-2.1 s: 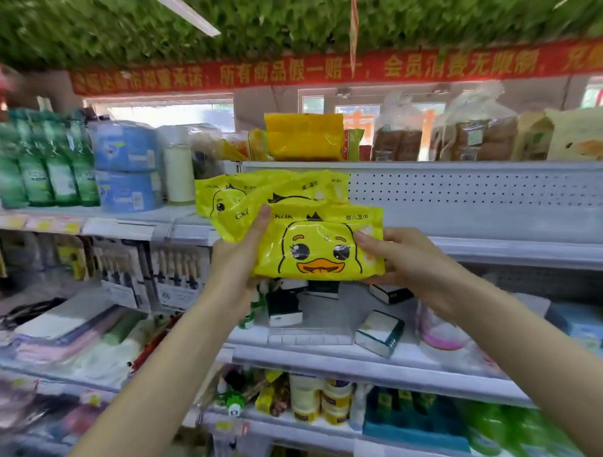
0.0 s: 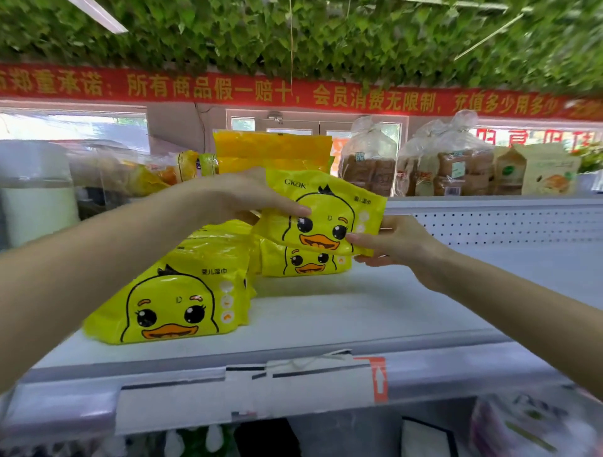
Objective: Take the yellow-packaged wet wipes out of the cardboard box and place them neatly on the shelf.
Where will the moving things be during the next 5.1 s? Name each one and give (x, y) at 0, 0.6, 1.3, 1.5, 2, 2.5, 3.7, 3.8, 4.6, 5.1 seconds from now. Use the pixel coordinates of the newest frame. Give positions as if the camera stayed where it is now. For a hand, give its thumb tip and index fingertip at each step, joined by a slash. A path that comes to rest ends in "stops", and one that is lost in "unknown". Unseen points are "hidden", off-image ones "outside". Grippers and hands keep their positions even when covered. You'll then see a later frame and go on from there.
yellow duck wet wipes pack: (320, 212) (306, 255) (312, 254) (312, 254) (312, 254) hidden hidden hidden hidden hidden
left hand: (307, 215)/(286, 199) (293, 255)/(268, 229) (312, 255)/(306, 198) (360, 282)/(353, 211) outside/(507, 405) outside outside outside outside outside
right hand: (347, 237)/(347, 234) (327, 264)/(351, 264) (359, 257)/(379, 223) (403, 274)/(404, 219) outside/(560, 424) outside outside outside outside outside

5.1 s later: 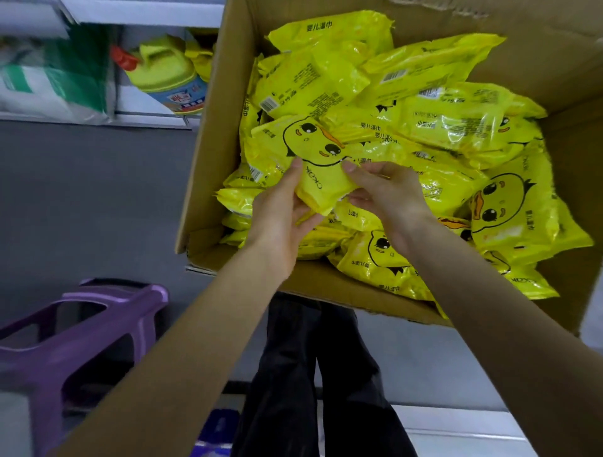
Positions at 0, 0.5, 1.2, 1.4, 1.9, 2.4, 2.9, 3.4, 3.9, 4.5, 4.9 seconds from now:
yellow duck wet wipes pack: (306, 157) (306, 181) (279, 150) (232, 131) (203, 134) (226, 139) (226, 145) (212, 170) hidden hidden hidden
yellow duck wet wipes pack: (306, 85) (306, 85) (306, 85) (306, 85) (257, 94) (357, 174) (345, 182) (386, 231) hidden hidden hidden
left hand: (302, 160)/(309, 170) (292, 168)/(298, 167) (256, 149)/(257, 128) (220, 130)/(218, 116) (190, 136)/(185, 118) (222, 146)/(211, 123) (227, 152)/(216, 130) (204, 179)/(195, 157) unknown
right hand: (343, 161)/(356, 167) (331, 186)/(331, 194) (321, 128)/(339, 144) (325, 84)/(347, 66) (296, 84)/(322, 80) (423, 235)/(397, 205) (350, 169)/(376, 161) (364, 193)/(373, 201) unknown

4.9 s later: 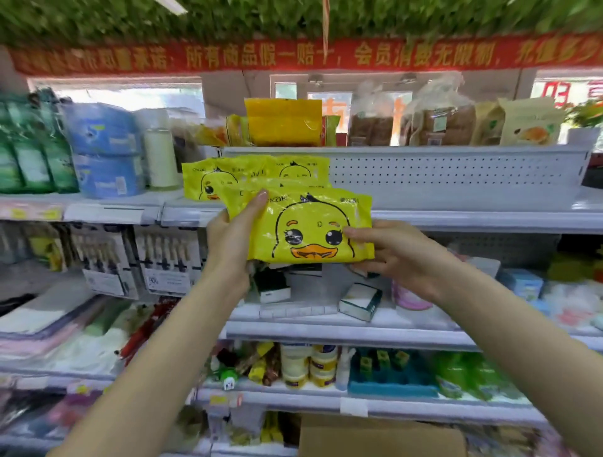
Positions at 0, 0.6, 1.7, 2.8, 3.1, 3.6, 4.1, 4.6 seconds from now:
yellow duck wet wipes pack: (237, 199) (238, 124) (249, 128) (292, 177) (291, 178) (291, 179) (291, 179) (284, 179)
yellow duck wet wipes pack: (311, 226) (306, 142) (289, 173) hidden hidden hidden hidden hidden
left hand: (266, 184)/(234, 200) (232, 105)/(227, 114) (239, 114)/(238, 118) (283, 173)/(273, 149) (288, 170)/(283, 140) (291, 189)/(281, 161) (273, 181)/(266, 158) (283, 181)/(283, 167)
right hand: (342, 230)/(336, 231) (319, 154)/(324, 152) (309, 144)/(318, 147) (304, 171)/(321, 175) (311, 170)/(334, 164) (327, 176)/(346, 164) (306, 181)/(319, 174) (288, 187)/(293, 185)

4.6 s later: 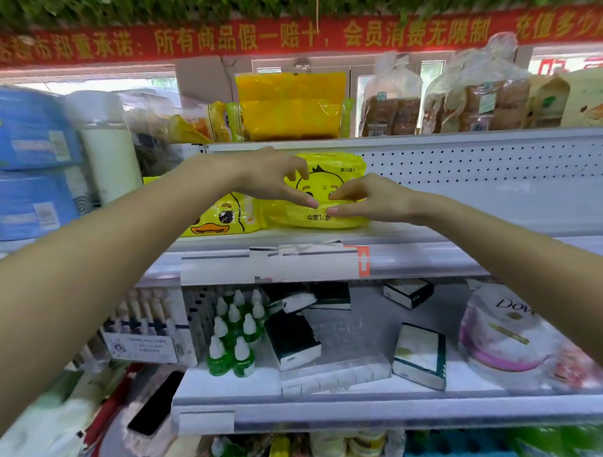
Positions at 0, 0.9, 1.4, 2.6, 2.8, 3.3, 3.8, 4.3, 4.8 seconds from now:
yellow duck wet wipes pack: (314, 196) (323, 189) (319, 186) (323, 186) (323, 186) hidden hidden hidden hidden
left hand: (318, 203)/(311, 177) (308, 178)/(301, 168) (307, 174)/(299, 143) (346, 178)/(322, 139) (381, 211)/(347, 162) outside/(432, 427) outside outside outside
right hand: (324, 211)/(326, 204) (347, 175)/(350, 162) (332, 178)/(349, 138) (373, 182)/(402, 145) (407, 228)/(423, 173) outside/(476, 397) outside outside outside

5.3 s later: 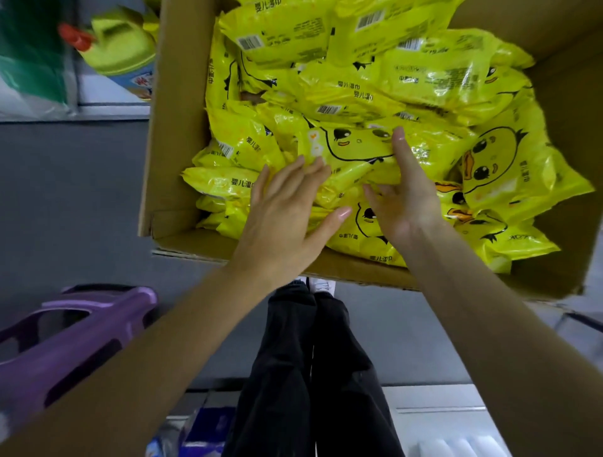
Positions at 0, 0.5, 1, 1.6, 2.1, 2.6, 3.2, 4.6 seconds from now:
yellow duck wet wipes pack: (351, 151) (360, 144) (327, 187) (309, 186) (303, 147) (312, 138) (247, 85) hidden
yellow duck wet wipes pack: (391, 24) (391, 24) (391, 24) (391, 24) (391, 24) (391, 24) (410, 19) hidden
left hand: (349, 205)/(329, 166) (327, 167)/(325, 154) (325, 173)/(325, 179) (316, 181)/(302, 172) (296, 142)/(293, 133) (285, 94)/(270, 109) (230, 64)/(221, 54) unknown
right hand: (391, 128)/(392, 155) (375, 135)/(376, 145) (361, 141)/(337, 151) (325, 154)/(319, 161) (331, 162)/(341, 153) (327, 109)/(337, 97) outside/(396, 19) unknown

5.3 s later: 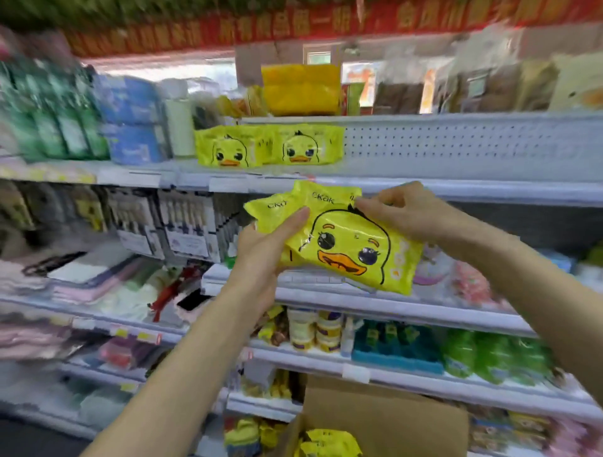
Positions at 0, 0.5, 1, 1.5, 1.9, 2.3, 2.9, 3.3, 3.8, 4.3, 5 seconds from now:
yellow duck wet wipes pack: (275, 214) (210, 165) (215, 140) (221, 133) (228, 129) (281, 124) (292, 146) (293, 144) (293, 144) hidden hidden
yellow duck wet wipes pack: (353, 240) (261, 155) (243, 104) (255, 123) (246, 123) (246, 123) hidden hidden hidden hidden hidden
left hand: (311, 212)/(296, 208) (245, 146)/(236, 158) (213, 131)/(214, 135) (213, 123)/(214, 124) (221, 118)/(224, 120) (279, 114)/(278, 112) (290, 128)/(282, 118) (290, 128)/(280, 113) (320, 194)/(313, 170) (321, 382)/(316, 361) outside
right hand: (351, 202)/(374, 228) (313, 160)/(316, 169) (298, 130)/(308, 126) (307, 146)/(317, 145) (311, 131)/(334, 121) (298, 123)/(301, 126) (303, 144)/(322, 148) (317, 130)/(341, 125) (337, 201)/(358, 177) (346, 399)/(357, 368) outside

